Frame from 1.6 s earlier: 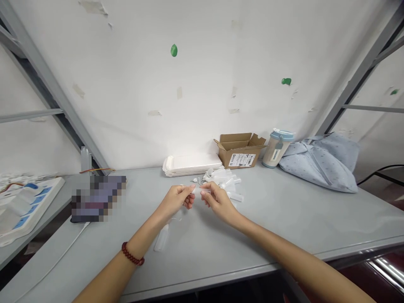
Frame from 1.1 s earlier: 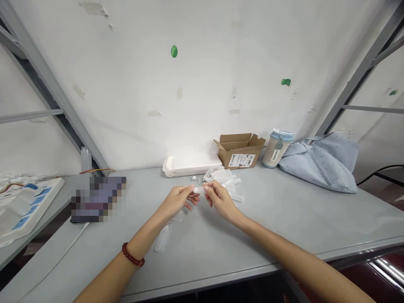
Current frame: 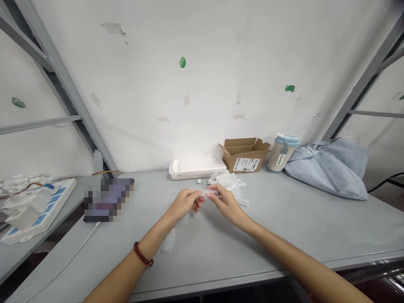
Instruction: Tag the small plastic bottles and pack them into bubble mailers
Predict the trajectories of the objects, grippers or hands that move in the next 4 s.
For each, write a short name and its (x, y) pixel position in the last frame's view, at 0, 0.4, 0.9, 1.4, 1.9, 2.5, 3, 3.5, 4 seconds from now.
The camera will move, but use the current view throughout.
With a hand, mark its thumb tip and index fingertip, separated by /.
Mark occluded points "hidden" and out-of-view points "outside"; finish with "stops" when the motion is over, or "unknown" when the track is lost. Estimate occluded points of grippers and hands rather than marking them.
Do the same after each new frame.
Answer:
small translucent plastic bottle: (209, 193) (210, 195) (210, 190) (210, 196) (213, 201) (213, 201) (213, 201) (213, 201) hidden
small translucent plastic bottle: (169, 241) (169, 241) (169, 241) (169, 241) (169, 241) (171, 242) (190, 222) (198, 208) (199, 199)
small white bottle cap with loop: (199, 181) (199, 181) (199, 181) (199, 181) (199, 181) (195, 185) (192, 188) (189, 190) (192, 195)
left hand: (204, 191)/(204, 205) (206, 194)/(204, 208) (195, 186)/(201, 194) (199, 193)/(202, 183) (198, 193)/(204, 186) (199, 194)/(204, 193) (194, 190)/(193, 188) (190, 188)/(189, 188) (192, 190)/(191, 191)
right hand: (208, 194)/(206, 193) (211, 194)/(211, 201) (212, 190)/(210, 196) (212, 201)/(209, 199) (175, 272)/(168, 245) (172, 280)/(165, 252) (188, 240)/(187, 237) (196, 219)/(193, 214) (200, 212)/(195, 205)

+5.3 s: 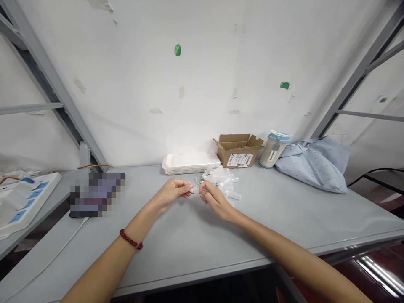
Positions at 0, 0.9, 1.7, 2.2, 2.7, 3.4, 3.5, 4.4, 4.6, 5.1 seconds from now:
small translucent plastic bottle: (199, 189) (200, 184) (200, 186) (203, 187) (205, 187) (207, 185) (207, 186) (207, 182) (208, 181) (210, 179)
small white bottle cap with loop: (192, 190) (195, 183) (195, 185) (200, 187) (199, 186) (200, 185) (199, 186) (203, 182) stops
left hand: (195, 186)/(192, 194) (197, 182)/(196, 191) (196, 180)/(198, 189) (201, 186)/(199, 191) (199, 182)/(197, 195) (200, 183)/(201, 194) (199, 181)/(199, 195) (196, 180)/(197, 188) (195, 179)/(195, 188) (199, 184)/(199, 191)
right hand: (204, 194)/(201, 194) (204, 185)/(202, 188) (201, 191)/(199, 184) (204, 181)/(205, 189) (202, 188)/(203, 187) (202, 184)/(202, 186) (201, 186)/(202, 187) (208, 176)/(209, 182) (210, 174)/(211, 180) (215, 169)/(216, 178)

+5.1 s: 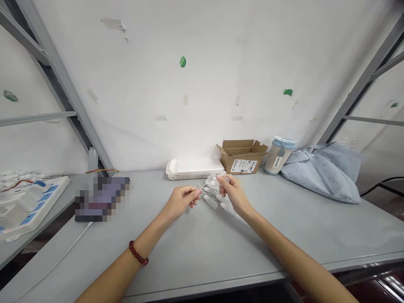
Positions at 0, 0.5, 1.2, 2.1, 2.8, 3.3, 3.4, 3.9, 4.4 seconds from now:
small translucent plastic bottle: (213, 185) (212, 187) (211, 188) (209, 192) (210, 194) (210, 193) (210, 194) (209, 192) (184, 177)
small white bottle cap with loop: (208, 188) (207, 189) (207, 190) (206, 194) (206, 195) (206, 195) (206, 196) (206, 194) (179, 177)
left hand: (203, 191)/(202, 197) (203, 191)/(203, 196) (204, 191)/(203, 198) (204, 196)/(202, 204) (205, 196)/(201, 203) (205, 196)/(201, 203) (205, 195)/(201, 203) (203, 194)/(200, 203) (179, 178)/(178, 184)
right hand: (218, 176)/(220, 185) (215, 179)/(218, 190) (215, 180)/(218, 190) (210, 186)/(210, 191) (211, 185)/(214, 194) (211, 186)/(213, 193) (211, 185)/(213, 192) (214, 182)/(212, 190) (208, 200)/(211, 198)

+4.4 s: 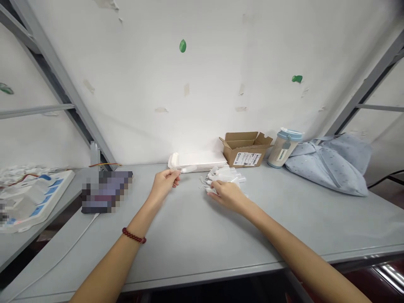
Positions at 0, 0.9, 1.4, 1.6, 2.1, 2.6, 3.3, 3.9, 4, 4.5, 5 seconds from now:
small translucent plastic bottle: (211, 192) (208, 195) (207, 186) (210, 183) stops
small white bottle cap with loop: (181, 171) (183, 179) stops
left hand: (182, 172)/(181, 177) (185, 181)/(185, 178) (197, 187)/(197, 192) stops
right hand: (211, 193)/(214, 191) (210, 199)/(214, 198) (210, 189)/(211, 187) (212, 185)/(212, 183) (214, 181)/(212, 180) (213, 182)/(210, 182) stops

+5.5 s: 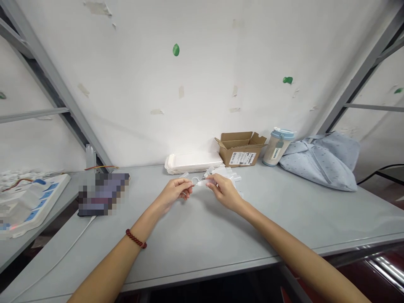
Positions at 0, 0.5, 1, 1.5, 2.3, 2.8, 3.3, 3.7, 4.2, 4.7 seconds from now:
small translucent plastic bottle: (204, 183) (204, 182) (203, 182) (203, 183) (202, 185) (203, 181) (194, 178) (185, 181) (183, 178) (183, 178)
left hand: (194, 183)/(191, 190) (195, 184)/(192, 191) (194, 183)/(192, 189) (194, 185)/(192, 190) (196, 187)/(193, 195) (193, 182)/(194, 190) (183, 178)/(184, 183) (176, 187)/(173, 194) stops
right hand: (208, 183)/(205, 181) (209, 182)/(206, 181) (208, 183)/(206, 181) (208, 184)/(205, 182) (207, 187)/(205, 185) (208, 184)/(205, 182) (209, 183)/(206, 178) (212, 187)/(207, 186) (216, 177)/(212, 172) (222, 174)/(214, 173)

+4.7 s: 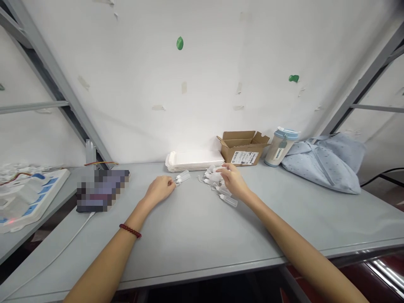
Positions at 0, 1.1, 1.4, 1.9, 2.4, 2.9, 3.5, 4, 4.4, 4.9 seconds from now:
small translucent plastic bottle: (216, 170) (209, 171) (207, 174) stops
left hand: (173, 185)/(171, 190) (190, 180)/(190, 184) (195, 182)/(195, 186) (195, 183)/(195, 187) (196, 183)/(195, 188) (195, 182)/(195, 186) (195, 182)/(195, 185) (196, 182)/(195, 187) stops
right hand: (223, 173)/(215, 172) (216, 173)/(211, 172) (214, 177)/(209, 176) stops

